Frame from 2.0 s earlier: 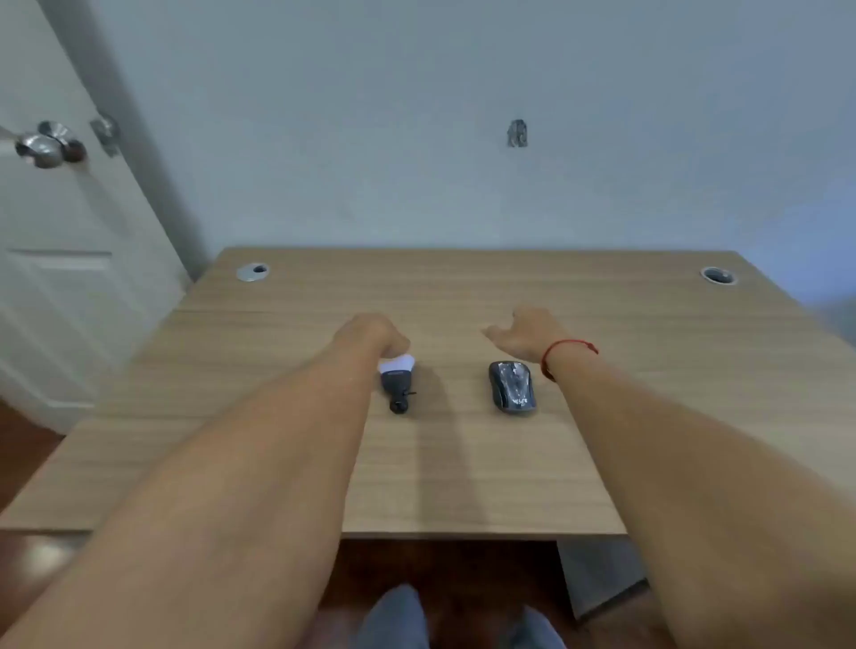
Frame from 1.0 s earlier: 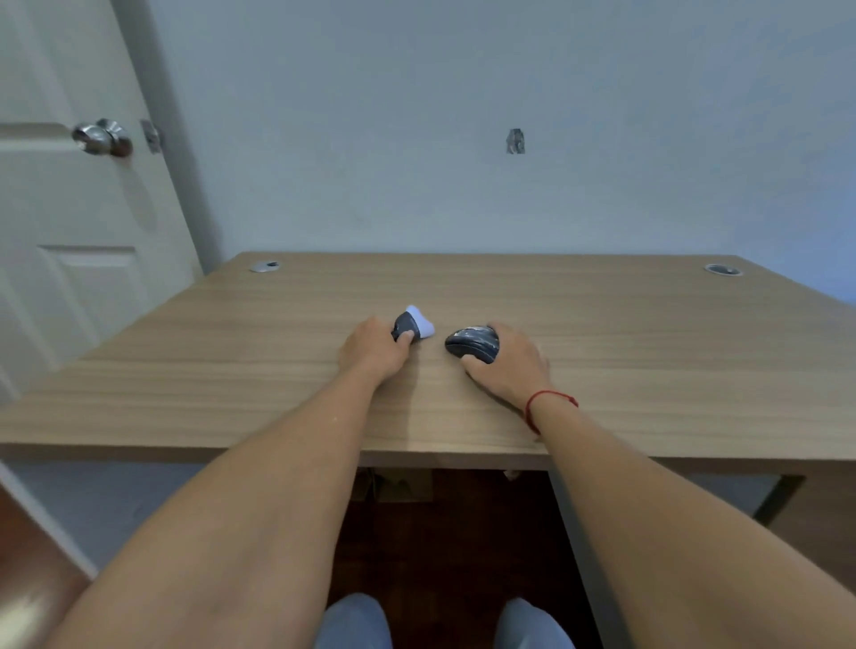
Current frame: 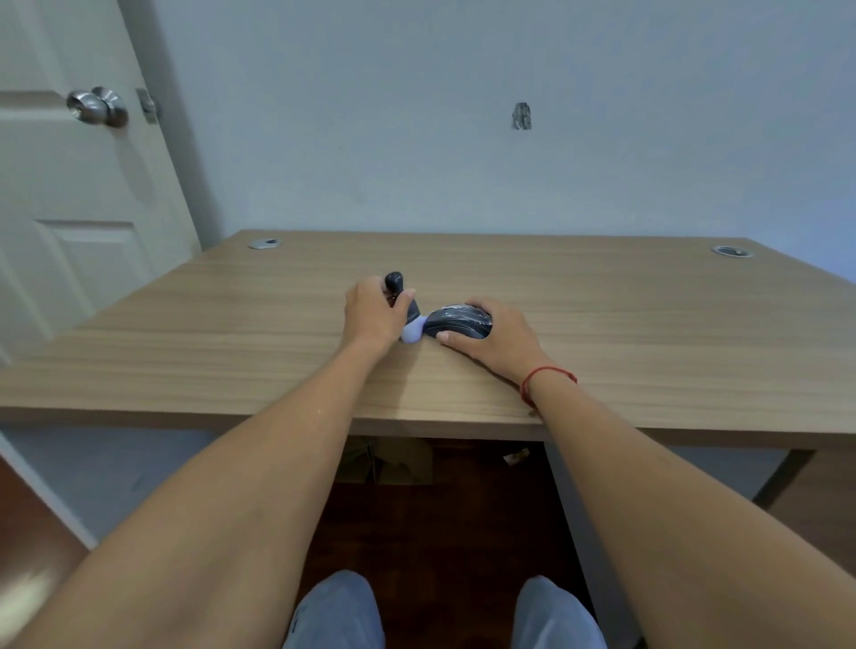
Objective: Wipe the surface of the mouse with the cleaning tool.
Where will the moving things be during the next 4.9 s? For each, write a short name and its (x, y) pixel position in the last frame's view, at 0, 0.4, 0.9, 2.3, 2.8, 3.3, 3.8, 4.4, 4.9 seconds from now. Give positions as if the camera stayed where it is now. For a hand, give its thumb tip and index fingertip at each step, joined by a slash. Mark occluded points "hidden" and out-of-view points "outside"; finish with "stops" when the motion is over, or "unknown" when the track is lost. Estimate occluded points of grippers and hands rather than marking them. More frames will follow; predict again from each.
black-handled brush with white bristles: (407, 309) (438, 293) (443, 292) (430, 287) (421, 286) (433, 280) (452, 290) (441, 291) (419, 295)
left hand: (412, 287)/(400, 305) (444, 273)/(429, 289) (454, 273)/(438, 286) (431, 265)/(419, 271) (421, 264)/(408, 270) (432, 258)/(423, 272) (449, 269)/(439, 282) (440, 276)/(429, 281) (418, 281)/(411, 291)

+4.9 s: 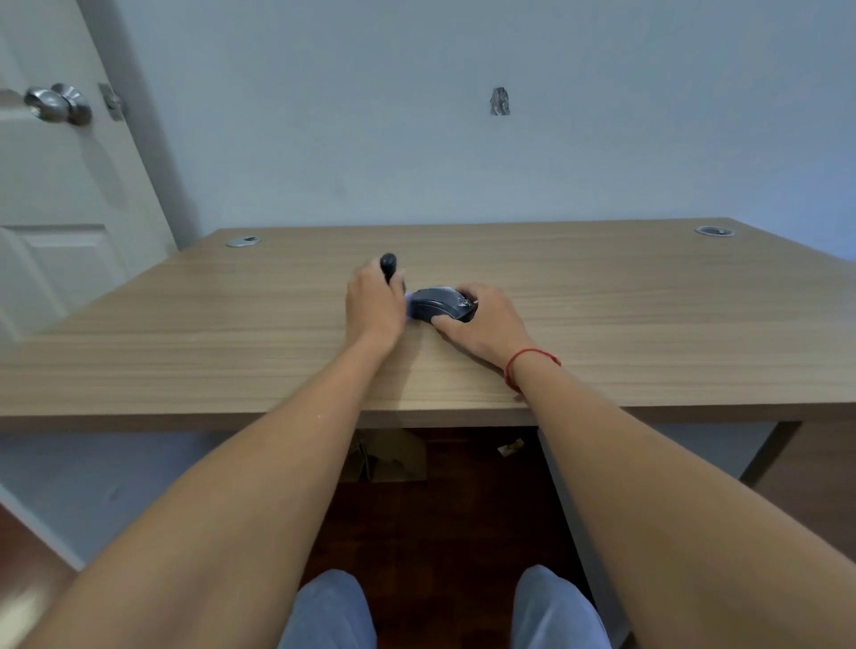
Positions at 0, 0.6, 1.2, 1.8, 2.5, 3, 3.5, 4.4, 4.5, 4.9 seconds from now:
black-handled brush with white bristles: (397, 284) (383, 291) (393, 284) (401, 283) (398, 269) (410, 277) (409, 276) (419, 265) (429, 272) (413, 268)
left hand: (396, 269)/(390, 280) (383, 272)/(378, 293) (391, 261)/(381, 284) (398, 264)/(390, 283) (395, 247)/(388, 269) (409, 256)/(398, 281) (407, 255)/(398, 278) (418, 247)/(408, 267) (432, 251)/(418, 268) (410, 244)/(397, 268)
right hand: (429, 320)/(441, 310) (429, 306)/(455, 290) (425, 302)/(454, 305) (446, 294)/(453, 312) (417, 315)/(448, 306) (408, 319)/(448, 311) (404, 317)/(448, 314) (420, 320)/(450, 302) (419, 320)/(451, 297) (420, 320)/(445, 312)

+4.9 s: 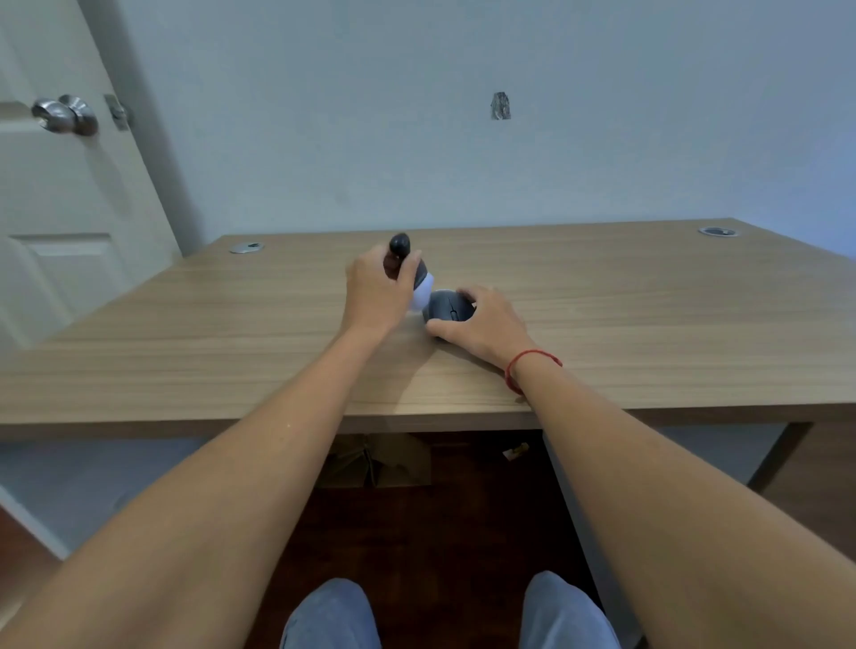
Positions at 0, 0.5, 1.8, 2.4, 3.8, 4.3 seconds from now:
black-handled brush with white bristles: (416, 272) (410, 284) (392, 295) (405, 268) (403, 300) (419, 281)
left hand: (413, 248)/(400, 272) (412, 263)/(397, 287) (394, 275)/(381, 300) (404, 247)/(395, 270) (408, 281)/(394, 297) (424, 264)/(409, 281)
right hand: (423, 323)/(448, 315) (426, 323)/(447, 299) (428, 323)/(451, 292) (432, 310)/(455, 285) (418, 317)/(449, 298) (424, 322)/(453, 292)

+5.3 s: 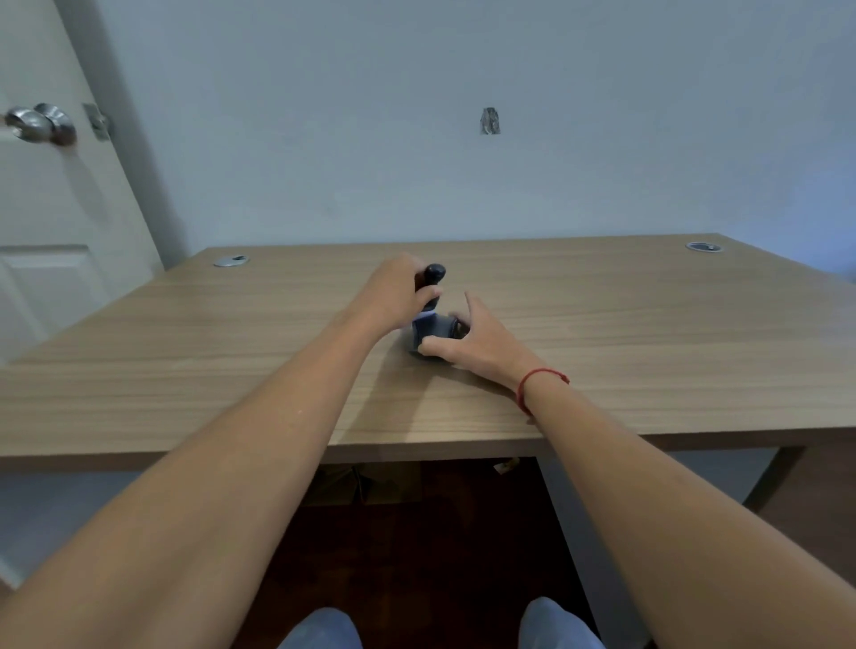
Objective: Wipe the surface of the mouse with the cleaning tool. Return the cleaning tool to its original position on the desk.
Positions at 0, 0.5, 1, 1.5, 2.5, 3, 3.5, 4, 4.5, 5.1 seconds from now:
black-handled brush with white bristles: (428, 296) (403, 303) (394, 319) (404, 299) (398, 279) (399, 300) (426, 275) (441, 277) (415, 293) (414, 294)
left hand: (440, 287)/(424, 294) (408, 283)/(393, 304) (392, 303)/(389, 322) (409, 278)/(396, 298) (398, 264)/(385, 280) (401, 282)/(386, 296) (442, 266)/(426, 274) (451, 263)/(435, 268) (424, 283)/(408, 299) (412, 281)/(398, 302)
right hand: (411, 346)/(459, 289) (411, 343)/(433, 310) (416, 346)/(437, 314) (418, 348)/(458, 304) (422, 356)/(436, 307) (422, 344)/(444, 303) (428, 342)/(468, 285) (430, 334)/(451, 305) (425, 329)/(443, 308) (425, 327)/(445, 332)

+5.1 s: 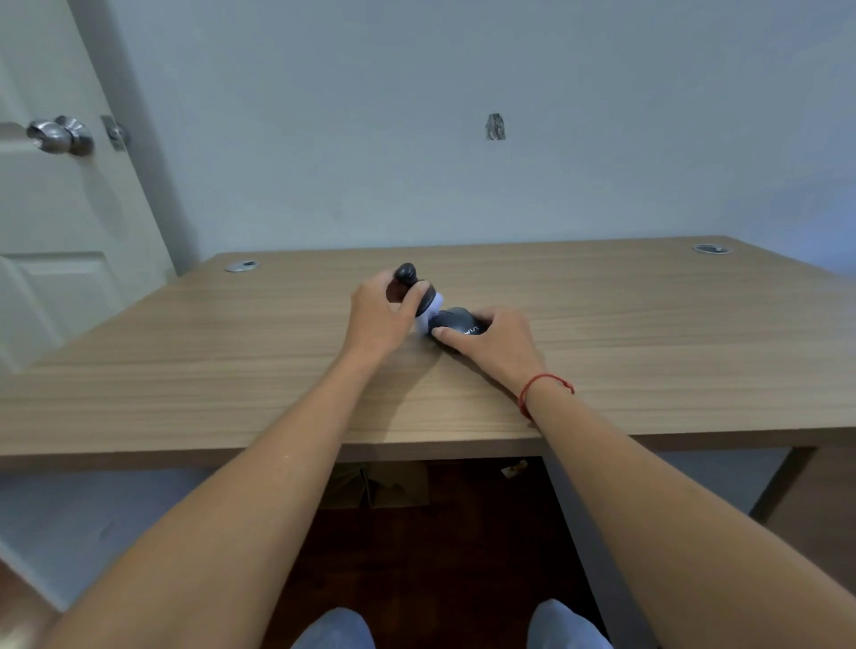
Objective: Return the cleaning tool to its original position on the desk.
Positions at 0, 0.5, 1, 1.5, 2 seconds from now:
black-handled brush with white bristles: (423, 296) (411, 306) (392, 330) (389, 313) (388, 313)
black computer mouse: (456, 324) (451, 324) (453, 323) (467, 306) (471, 310)
left hand: (420, 283)/(407, 304) (420, 306)/(411, 308) (410, 343)/(405, 334) (405, 330)/(400, 315) (422, 350)/(380, 312)
right hand: (434, 329)/(453, 333) (430, 327)/(451, 331) (434, 326)/(449, 319) (450, 308)/(475, 308) (465, 324)/(489, 329)

